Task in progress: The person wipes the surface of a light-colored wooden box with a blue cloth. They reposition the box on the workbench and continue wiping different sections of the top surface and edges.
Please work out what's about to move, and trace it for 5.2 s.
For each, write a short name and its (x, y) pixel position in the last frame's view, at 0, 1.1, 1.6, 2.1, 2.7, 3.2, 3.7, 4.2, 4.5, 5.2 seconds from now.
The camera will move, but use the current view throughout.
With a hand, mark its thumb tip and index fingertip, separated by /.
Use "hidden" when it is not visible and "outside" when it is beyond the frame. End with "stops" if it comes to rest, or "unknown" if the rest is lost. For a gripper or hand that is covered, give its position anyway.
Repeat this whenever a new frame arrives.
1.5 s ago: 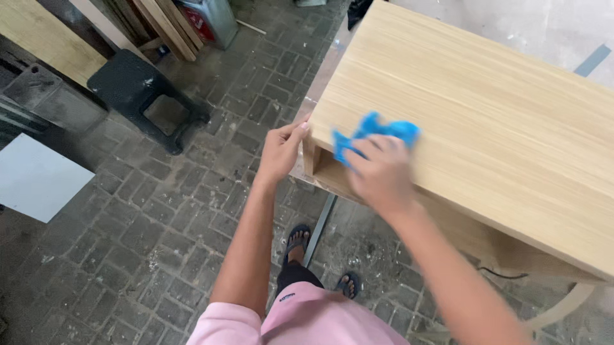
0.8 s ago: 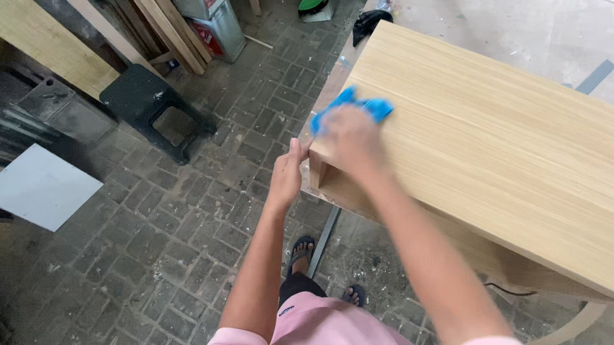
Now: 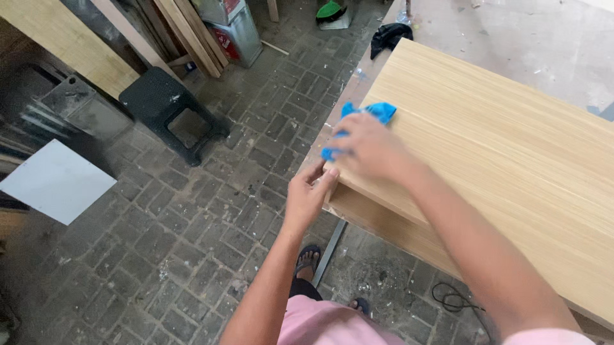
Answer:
blue cloth: (363, 117) (417, 45) (385, 81) (364, 119) (366, 159) (380, 173) (429, 198) (479, 226) (556, 266) outside
left hand: (340, 175)/(330, 160) (334, 177)/(328, 166) (336, 173)/(327, 169) (325, 168)/(325, 171) (304, 169)/(327, 169) (330, 160)/(334, 163) (336, 162)/(334, 154) (333, 162)/(331, 155) (332, 162)/(332, 154) (489, 198)/(472, 180)
right hand: (344, 151)/(341, 146) (375, 55)/(380, 46) (364, 107)/(362, 104) (338, 158)/(331, 141) (347, 195)/(338, 171) (363, 203)/(350, 183) (405, 223)/(390, 203) (447, 244)/(439, 224) (521, 284)/(513, 263) (592, 311)/(605, 296)

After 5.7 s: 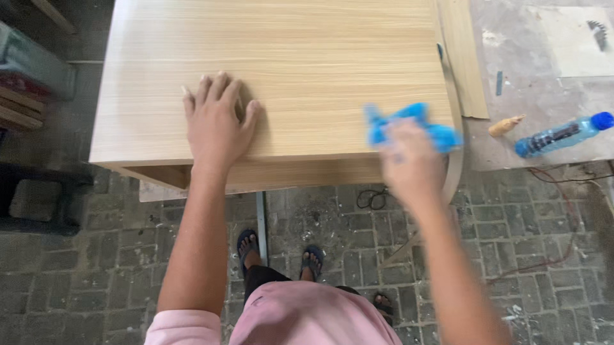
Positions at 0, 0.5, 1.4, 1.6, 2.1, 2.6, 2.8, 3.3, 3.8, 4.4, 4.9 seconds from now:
blue cloth: (413, 125) (419, 48) (409, 17) (422, 66) (422, 13) (436, 58) (447, 111) (437, 172) (427, 173) (440, 169) (442, 167)
right hand: (392, 145)/(393, 129) (418, 56)/(418, 40) (410, 30)/(413, 17) (422, 84)/(423, 63) (421, 24)/(425, 5) (437, 67)/(440, 50) (451, 116)/(446, 110) (419, 173)/(429, 172) (412, 171)/(432, 166) (424, 167)/(452, 163) (420, 164)/(440, 173)

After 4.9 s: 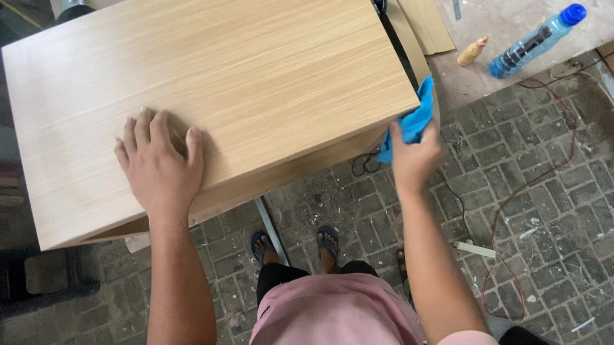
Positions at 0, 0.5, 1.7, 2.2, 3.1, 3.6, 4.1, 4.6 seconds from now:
blue cloth: (411, 125) (316, 153) (359, 21) (381, 54) (398, 85) (378, 64) (292, 55) (40, 93)
left hand: (197, 139)/(165, 120) (196, 138)/(165, 118) (196, 135)/(167, 118) (197, 137)/(167, 119) (193, 133)/(164, 117) (159, 184)/(132, 163) (70, 266)/(49, 239) (74, 299)/(85, 265)
right hand: (387, 128)/(410, 132) (292, 176)/(297, 149) outside (340, 92)/(360, 70) (375, 80)/(401, 91) (332, 121)/(348, 116) (239, 84)/(246, 69) (7, 136)/(17, 109)

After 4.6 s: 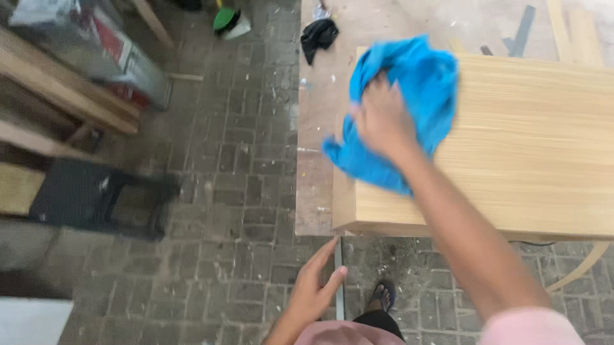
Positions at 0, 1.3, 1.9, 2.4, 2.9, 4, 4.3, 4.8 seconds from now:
blue cloth: (403, 103) outside outside outside outside outside outside outside
left hand: (343, 272)/(337, 243) outside outside outside outside outside outside outside
right hand: (350, 121)/(362, 104) outside outside outside outside outside outside outside

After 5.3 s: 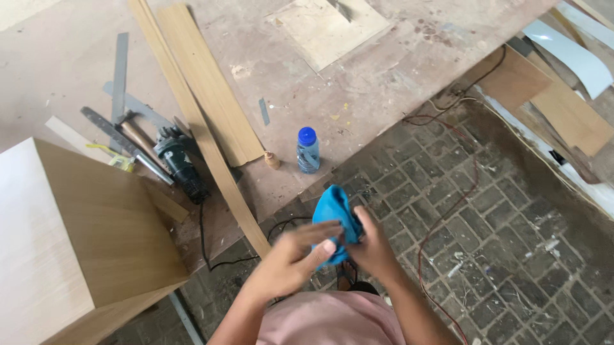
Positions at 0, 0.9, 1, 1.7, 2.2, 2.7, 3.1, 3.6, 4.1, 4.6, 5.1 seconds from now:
blue cloth: (335, 218) outside outside outside outside outside outside outside outside outside outside
plastic bottle with blue cap: (307, 150) (305, 149) (292, 171) outside outside outside outside outside stops
left hand: (329, 241)/(339, 229) outside outside outside outside outside outside outside outside outside outside
right hand: (333, 237)/(342, 226) (304, 170)/(301, 156) (299, 196)/(285, 182) outside outside outside outside outside outside outside outside

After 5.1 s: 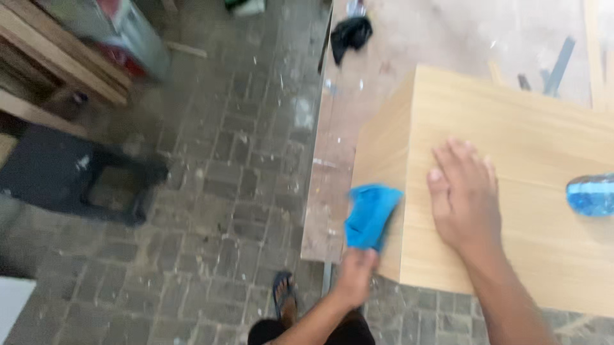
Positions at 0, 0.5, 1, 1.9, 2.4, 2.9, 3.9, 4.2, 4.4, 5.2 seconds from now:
blue cloth: (370, 217) (351, 212) (371, 207) (351, 200) (381, 196) (378, 210) (357, 181) (359, 190) (346, 195) (350, 198)
left hand: (369, 252)/(376, 268) (358, 233)/(368, 246) (372, 244)/(375, 261) (358, 221)/(369, 243) (372, 229)/(385, 229) (372, 244)/(383, 259) (367, 212)/(381, 217) (378, 218)/(384, 212) (373, 225)/(376, 205) (378, 223)/(361, 187)
right hand: (436, 179)/(436, 154) (443, 173)/(442, 150) (438, 175)/(437, 155) (445, 172)/(441, 154) stops

